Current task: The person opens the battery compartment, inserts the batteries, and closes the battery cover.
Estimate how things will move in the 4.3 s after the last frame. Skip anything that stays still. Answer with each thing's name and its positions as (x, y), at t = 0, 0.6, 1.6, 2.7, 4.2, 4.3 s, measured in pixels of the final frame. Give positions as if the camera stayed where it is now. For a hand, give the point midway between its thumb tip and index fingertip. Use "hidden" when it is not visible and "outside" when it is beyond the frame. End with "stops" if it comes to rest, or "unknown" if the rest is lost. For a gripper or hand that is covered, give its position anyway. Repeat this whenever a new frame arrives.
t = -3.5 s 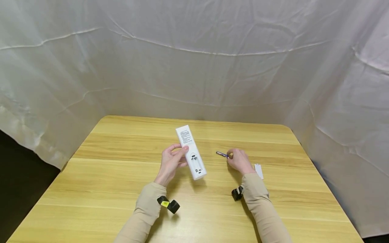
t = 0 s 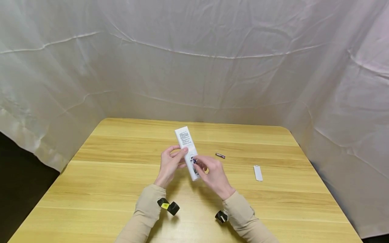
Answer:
right hand: (195, 163) (193, 164) (193, 164) (191, 165) (211, 153) (214, 153)

